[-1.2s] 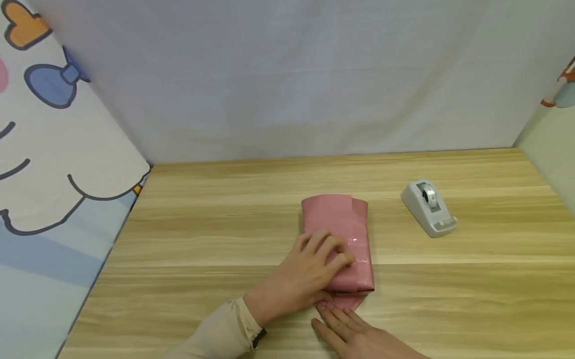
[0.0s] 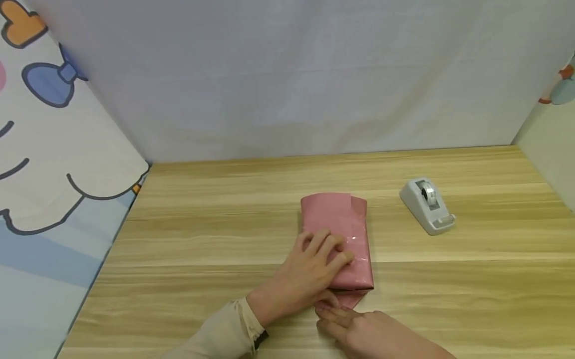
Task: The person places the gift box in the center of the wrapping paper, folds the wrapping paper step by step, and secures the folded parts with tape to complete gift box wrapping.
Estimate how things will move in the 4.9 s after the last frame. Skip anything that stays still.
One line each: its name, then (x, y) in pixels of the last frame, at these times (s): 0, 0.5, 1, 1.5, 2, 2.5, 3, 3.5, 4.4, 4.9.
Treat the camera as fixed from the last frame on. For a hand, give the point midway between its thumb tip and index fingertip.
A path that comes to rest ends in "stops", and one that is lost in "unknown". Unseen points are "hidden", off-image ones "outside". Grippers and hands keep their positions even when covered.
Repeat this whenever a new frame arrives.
left hand: (338, 276) (338, 270) (339, 266) (337, 262) (342, 267) (336, 263) (338, 264) (339, 271) stops
right hand: (319, 334) (317, 333) (320, 337) (324, 329) (323, 333) (323, 327) (324, 316) (334, 292) (337, 286) (340, 279)

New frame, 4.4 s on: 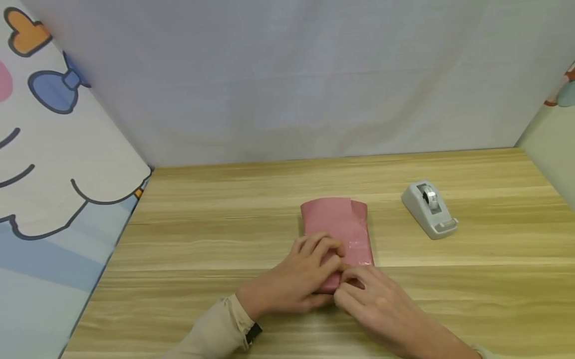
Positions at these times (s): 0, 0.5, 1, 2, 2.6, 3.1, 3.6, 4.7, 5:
right hand: (337, 291) (339, 284) (478, 214) (445, 219) (435, 212) (430, 212) (426, 217) (431, 213) (440, 226)

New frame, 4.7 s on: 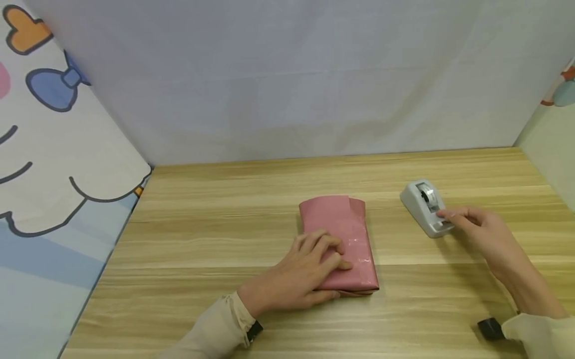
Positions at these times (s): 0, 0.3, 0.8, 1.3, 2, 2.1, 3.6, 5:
piece of clear tape: hidden (445, 215) (449, 219) (454, 228) (463, 256) (448, 262) (350, 292) hidden
right hand: (429, 212) (438, 225) (443, 232) (435, 233) (448, 254) (434, 263) (344, 298) (352, 288)

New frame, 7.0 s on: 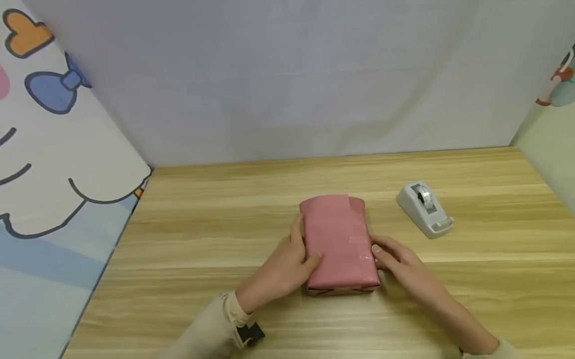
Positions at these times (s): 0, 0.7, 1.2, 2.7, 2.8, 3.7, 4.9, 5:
gift box in pink wrapping paper: (340, 246) (344, 241) (348, 246) (354, 256) (353, 256) (351, 249) stops
left hand: (306, 227) (307, 227) (312, 237) (332, 240) stops
right hand: (363, 236) (368, 239) (373, 245) (316, 228) (315, 228) (325, 269) (411, 216) (405, 220)

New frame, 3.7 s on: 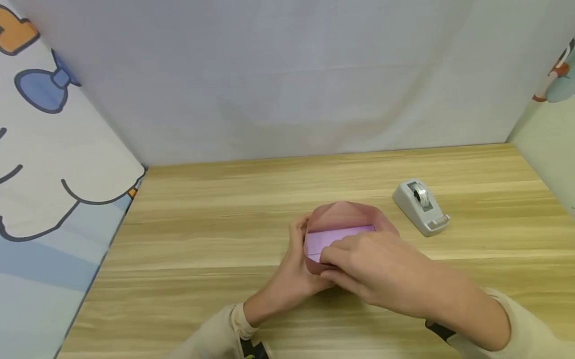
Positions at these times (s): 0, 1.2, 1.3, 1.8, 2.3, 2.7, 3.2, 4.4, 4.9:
left hand: (324, 240) (324, 240) (324, 239) (316, 229) (317, 228) (311, 221) (306, 214) (309, 214) (307, 236)
right hand: (321, 270) (408, 214) (401, 218) (380, 220) (355, 224) (364, 221) (363, 221) (355, 224) (356, 224)

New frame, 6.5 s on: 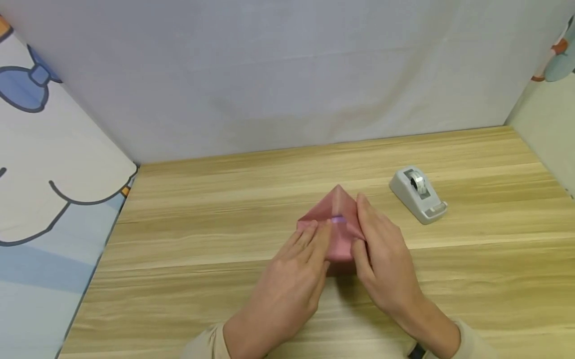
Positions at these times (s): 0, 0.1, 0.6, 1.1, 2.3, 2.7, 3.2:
left hand: (325, 240) (326, 239) (328, 244) (327, 246) stops
right hand: (351, 215) (350, 215) (343, 219) (347, 234) (364, 242) (335, 208) (327, 220)

